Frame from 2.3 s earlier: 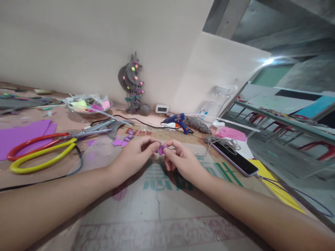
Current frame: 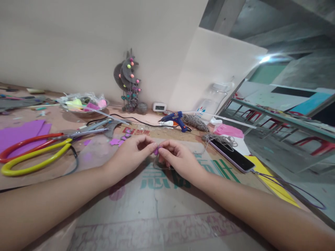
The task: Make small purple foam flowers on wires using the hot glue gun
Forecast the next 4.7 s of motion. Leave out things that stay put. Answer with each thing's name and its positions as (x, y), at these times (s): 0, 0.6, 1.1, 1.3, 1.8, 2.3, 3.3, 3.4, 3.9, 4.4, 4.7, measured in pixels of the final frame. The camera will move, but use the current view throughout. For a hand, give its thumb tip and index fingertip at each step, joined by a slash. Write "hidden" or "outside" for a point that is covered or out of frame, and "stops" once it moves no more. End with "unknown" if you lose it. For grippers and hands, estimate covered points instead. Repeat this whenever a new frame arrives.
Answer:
purple foam flower on twine: (157, 151) (159, 147) (160, 146) (160, 146) (160, 146) (156, 140) stops
pink thread snips: hidden hidden hidden hidden hidden (174, 153) (196, 110) (193, 111) (169, 139) (167, 140) (166, 141)
left hand: (158, 144)/(158, 150) (152, 138)/(151, 143) (157, 146)/(160, 149) (156, 147)/(160, 150) (157, 145)/(158, 148) (153, 140)/(153, 145) (154, 143)/(153, 148) (154, 143)/(152, 147) (151, 140)/(150, 145) (152, 140)/(152, 145) (153, 142)/(152, 148)
right hand: (159, 148)/(158, 151) (161, 145)/(163, 148) (162, 143)/(165, 147) (161, 144)/(165, 147) (161, 143)/(163, 146) (180, 127)/(175, 127) (195, 111)/(191, 114) (196, 110)/(192, 113) (174, 141)/(170, 133) (172, 143)/(169, 136) (170, 145)/(167, 136)

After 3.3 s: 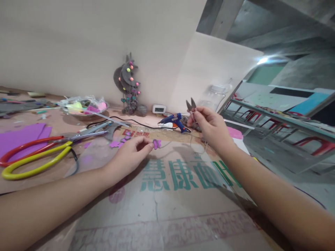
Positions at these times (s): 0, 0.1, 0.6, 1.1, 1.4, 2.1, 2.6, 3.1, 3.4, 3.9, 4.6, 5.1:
purple foam flower on twine: (157, 144) (156, 144) (154, 142) (155, 142) (156, 144) (156, 146) (155, 143) (155, 142) (153, 139) (151, 137) (155, 140) (156, 142)
pink thread snips: (194, 113) (191, 114) (168, 141) (166, 142) (165, 144) (166, 145) (164, 153) (173, 138) stops
short piece of gray twine: hidden hidden hidden hidden hidden hidden hidden hidden (157, 175) (180, 149) (186, 155) (186, 155)
left hand: (153, 146)/(152, 150) (153, 145)/(152, 150) (151, 142)/(150, 148) (152, 143)/(151, 148) (153, 145)/(152, 150) (154, 146)/(153, 151) (152, 144)/(151, 148) (152, 143)/(151, 147) (151, 140)/(149, 145) (149, 138)/(147, 143) (153, 140)/(150, 146) (153, 142)/(152, 148)
right hand: (193, 114)/(189, 116) (194, 112)/(190, 116) (173, 143)/(169, 135) (171, 145)/(169, 138) (169, 147)/(167, 138) (169, 148)/(167, 141) (171, 153)/(164, 143) (167, 145)/(165, 136) (159, 165)/(154, 168) (179, 160)/(178, 151) (174, 139)/(173, 138) (180, 130)/(181, 132)

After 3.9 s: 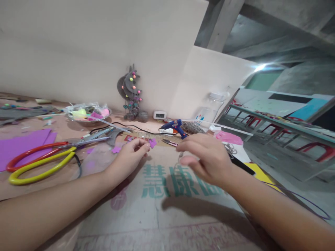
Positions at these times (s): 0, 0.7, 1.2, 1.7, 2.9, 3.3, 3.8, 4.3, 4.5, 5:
purple foam flower on twine: (152, 143) (156, 146) (157, 148) stops
blue hot glue gun: (175, 126) (175, 126) (175, 126) (174, 126) (184, 156) stops
short piece of gray twine: (181, 156) (186, 162) (186, 162) (186, 162) hidden hidden hidden hidden hidden hidden
left hand: (151, 144)/(149, 150) (154, 147)/(152, 152) (155, 148)/(153, 154) (155, 149)/(153, 154) (154, 150)/(151, 155) (155, 150)/(153, 155) stops
right hand: (180, 166)/(179, 158) (175, 146)/(174, 144) (181, 137)/(182, 138) (174, 132)/(177, 131) (178, 162)/(181, 166) (177, 161)/(180, 163) (177, 161)/(177, 158) stops

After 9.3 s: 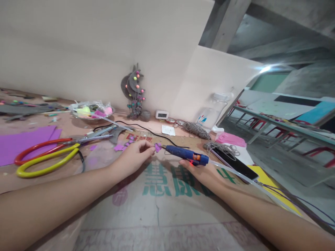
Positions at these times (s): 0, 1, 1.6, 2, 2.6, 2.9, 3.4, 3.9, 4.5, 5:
blue hot glue gun: (185, 154) (177, 124) stops
left hand: (156, 149)/(153, 153) (157, 148)/(154, 153) (157, 149)/(154, 154) (157, 150)/(155, 154) (159, 151)/(157, 156) (160, 152)/(157, 158) (160, 154)/(159, 160) (159, 152)/(158, 156) (159, 154)/(161, 156) (159, 154)/(157, 160)
right hand: (179, 159)/(181, 160) (174, 126)/(177, 128) (178, 147)/(179, 144) (171, 156)/(169, 160) (165, 153)/(166, 151) (166, 154)/(165, 142) (164, 155)/(162, 143) (162, 155)/(163, 141) (165, 149)/(166, 153) (163, 152)/(164, 156)

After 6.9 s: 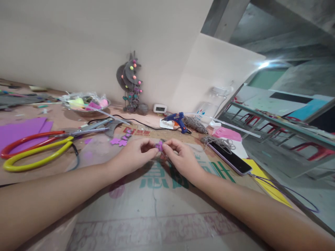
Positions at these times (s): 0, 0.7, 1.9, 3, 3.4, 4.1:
purple foam flower on twine: (159, 146) (157, 143) (161, 148) (160, 149) (159, 147) (155, 166)
right hand: (162, 145)/(163, 151) (171, 144)/(171, 149) (165, 147)/(164, 144) (164, 148)/(164, 149) (165, 147)/(161, 148) (162, 162)/(163, 170)

